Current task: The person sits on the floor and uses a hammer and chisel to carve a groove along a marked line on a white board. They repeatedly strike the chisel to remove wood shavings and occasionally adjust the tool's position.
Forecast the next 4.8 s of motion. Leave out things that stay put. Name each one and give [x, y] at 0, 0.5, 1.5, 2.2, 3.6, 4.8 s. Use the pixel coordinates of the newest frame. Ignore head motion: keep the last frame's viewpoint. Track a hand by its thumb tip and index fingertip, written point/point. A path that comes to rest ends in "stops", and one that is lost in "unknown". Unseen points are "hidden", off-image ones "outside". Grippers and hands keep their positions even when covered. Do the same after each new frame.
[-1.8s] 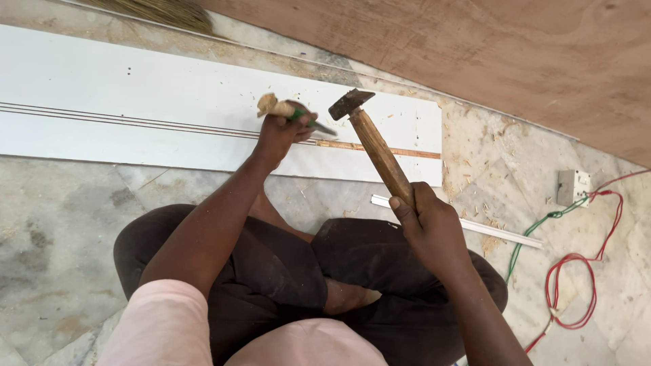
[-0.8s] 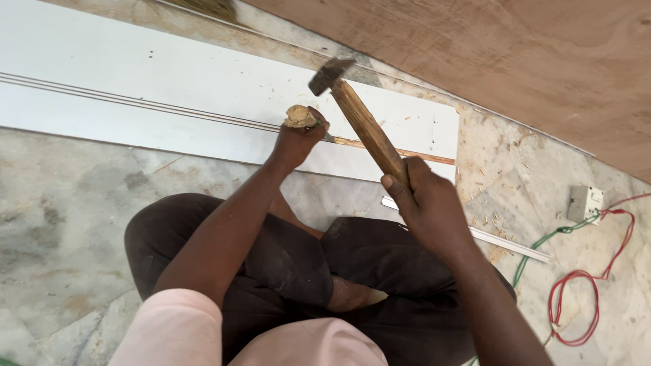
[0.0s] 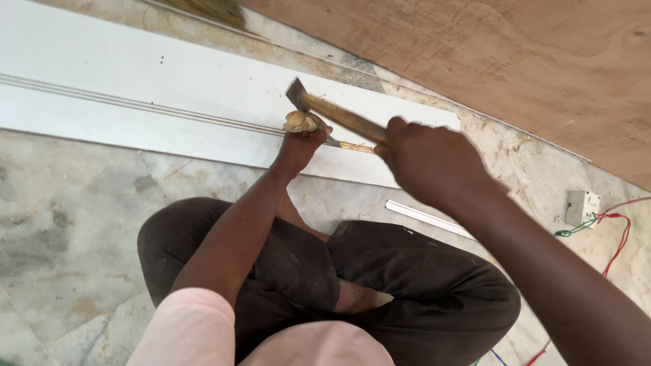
hammer with wooden handle: [356, 124] [337, 105] [486, 189] [467, 210] [463, 204] [452, 204]
chisel with worn wooden handle: [308, 127] [304, 125] [394, 126] [397, 150] [394, 140] [388, 142]
left hand: [329, 132]/[325, 129] [317, 126]/[316, 124] [389, 142]/[391, 135] [387, 156]/[392, 150] [384, 148]/[389, 139] [375, 148]/[384, 140]
right hand: [372, 148]/[396, 142] [372, 147]/[399, 140] [479, 203]/[458, 206] [445, 217]/[435, 218] [451, 212]/[440, 215] [441, 213]/[431, 215]

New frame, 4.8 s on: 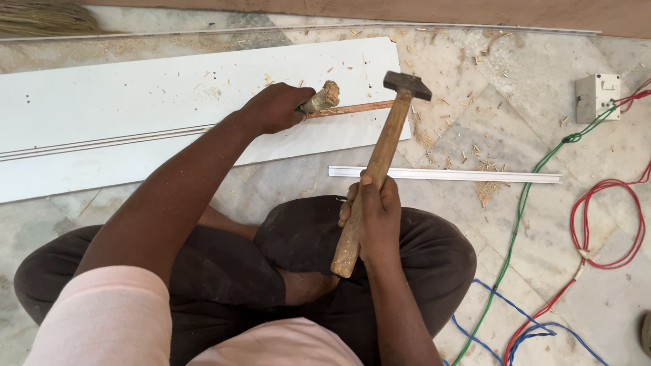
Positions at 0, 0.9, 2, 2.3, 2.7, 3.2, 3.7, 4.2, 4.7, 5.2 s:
hammer with wooden handle: [381, 161] [408, 155] [349, 175] [360, 173] [355, 170] [353, 172] [353, 173] [398, 153] [414, 148] [430, 152]
chisel with worn wooden handle: [313, 104] [314, 112] [311, 117] [286, 98] [109, 37] [296, 99] [307, 105] [303, 109] [307, 110] [292, 85]
left hand: [300, 117]/[309, 102] [304, 127]/[310, 114] [302, 128]/[303, 118] [291, 115]/[291, 97] [136, 53]/[132, 50] [300, 115]/[296, 104] [302, 120]/[305, 106] [298, 122]/[302, 110] [300, 124]/[300, 113] [294, 100]/[289, 88]
right hand: [368, 177]/[361, 181] [380, 176]/[377, 181] [343, 188]/[339, 190] [349, 181]/[345, 188] [344, 179]/[341, 186] [344, 182]/[342, 189] [343, 184]/[339, 190] [377, 178]/[373, 174] [379, 182]/[375, 184] [406, 171]/[400, 169]

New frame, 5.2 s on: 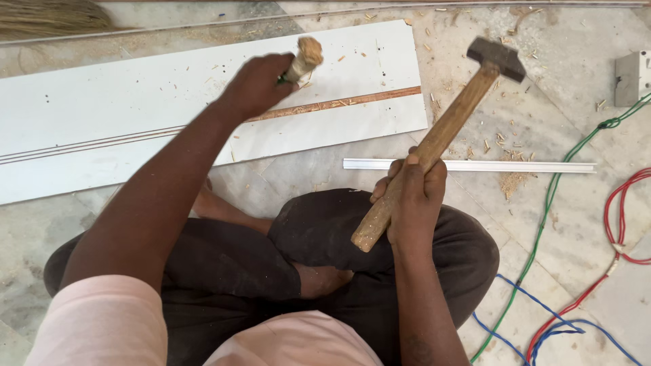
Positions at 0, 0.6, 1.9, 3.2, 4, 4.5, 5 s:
hammer with wooden handle: [439, 137] [388, 153] [375, 150] [415, 134] [359, 158] [356, 155] [355, 154]
chisel with worn wooden handle: [294, 71] [274, 77] [306, 93] [307, 101] [189, 104] [118, 98] [192, 85]
left hand: [297, 87]/[292, 74] [283, 92]/[278, 81] [302, 111]/[310, 108] [302, 116]/[308, 113] [223, 101]/[201, 91] [133, 78]/[104, 70] [212, 82]/[199, 81]
right hand: [413, 159]/[407, 156] [374, 166]/[370, 171] [362, 168]/[360, 173] [384, 165]/[384, 167] [350, 166]/[352, 176] [348, 165]/[350, 174] [346, 163]/[349, 171]

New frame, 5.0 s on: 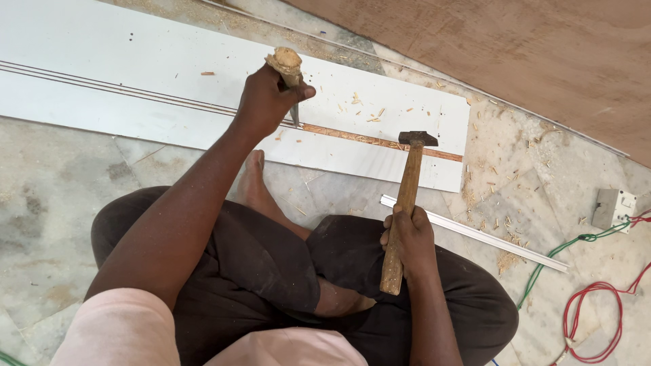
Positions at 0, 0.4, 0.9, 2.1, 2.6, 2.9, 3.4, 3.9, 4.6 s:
hammer with wooden handle: [406, 200] [407, 200] [406, 200] [408, 91] [394, 87] [394, 88] [396, 106] [373, 140] [361, 144]
chisel with worn wooden handle: [291, 84] [285, 85] [281, 82] [296, 80] [293, 82] [294, 81] [253, 77] [281, 82] [294, 94]
left hand: [313, 90]/[296, 83] [305, 91]/[292, 83] [303, 89]/[287, 83] [313, 96]/[297, 94] [311, 96]/[300, 95] [312, 96]/[301, 92] [266, 71]/[265, 71] [302, 94]/[291, 89] [311, 108]/[303, 96]
right hand: [397, 205]/[393, 212] [398, 205]/[394, 213] [398, 206]/[393, 211] [395, 184]/[415, 165] [370, 173]/[392, 157] [393, 167]/[412, 151] [388, 173]/[401, 166] [369, 189]/[378, 185] [359, 193]/[367, 187]

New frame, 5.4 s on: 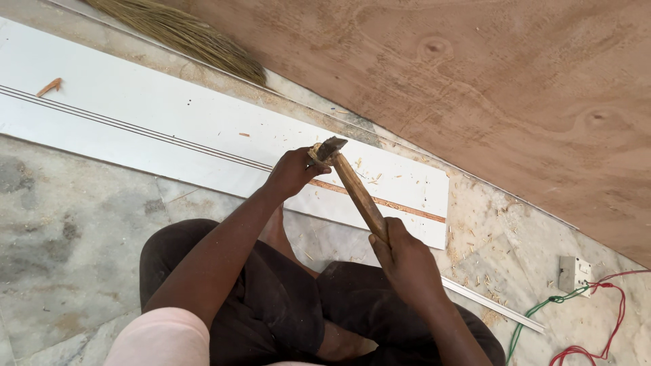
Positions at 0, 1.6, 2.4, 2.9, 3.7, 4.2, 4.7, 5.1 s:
hammer with wooden handle: [361, 198] [380, 212] outside outside outside outside outside outside
chisel with worn wooden handle: [317, 158] [266, 154] hidden hidden hidden [271, 189] [285, 195] [298, 194]
left hand: [330, 171]/[322, 160] [274, 147]/[276, 149] [337, 192]/[336, 183] unknown
right hand: [373, 237]/[384, 232] [377, 239]/[383, 246] outside outside outside outside [585, 365]/outside outside

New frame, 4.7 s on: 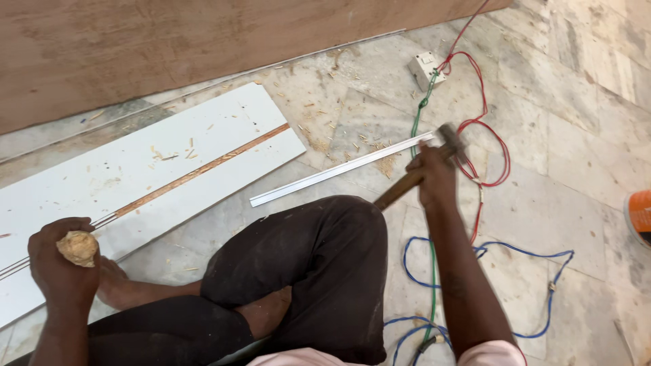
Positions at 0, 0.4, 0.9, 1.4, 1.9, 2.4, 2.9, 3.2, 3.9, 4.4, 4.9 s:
hammer with wooden handle: [417, 175] [401, 191] [396, 150] [319, 127] [233, 164] [218, 176] [243, 174] [270, 160] [329, 221] [389, 248] hidden
chisel with worn wooden handle: [77, 249] [70, 243] outside [67, 250] [7, 283] [29, 271] [78, 276] [46, 293] [91, 251] [191, 169] [232, 141]
long white grooved board: [127, 193] [127, 193] [127, 193] [127, 193] [127, 193] [127, 193] [125, 199] [132, 192] [108, 158] stops
left hand: [91, 246]/[85, 238] [91, 240]/[75, 224] [19, 231]/[13, 219] [89, 260]/[72, 249] [35, 267]/[28, 258] [45, 256]/[39, 249] [95, 283]/[80, 265] [76, 292]/[74, 287] [91, 255]/[86, 237] [214, 180]/[195, 156] [243, 164]/[233, 146]
right hand: [428, 145]/[429, 148] [417, 166]/[415, 175] [382, 158]/[384, 161] [320, 138]/[307, 128] [253, 175]/[225, 154] [250, 180]/[229, 148] [254, 200]/[237, 167] [274, 189]/[258, 157] [362, 235]/[371, 227] [289, 166]/[284, 125] [234, 145]/[218, 124]

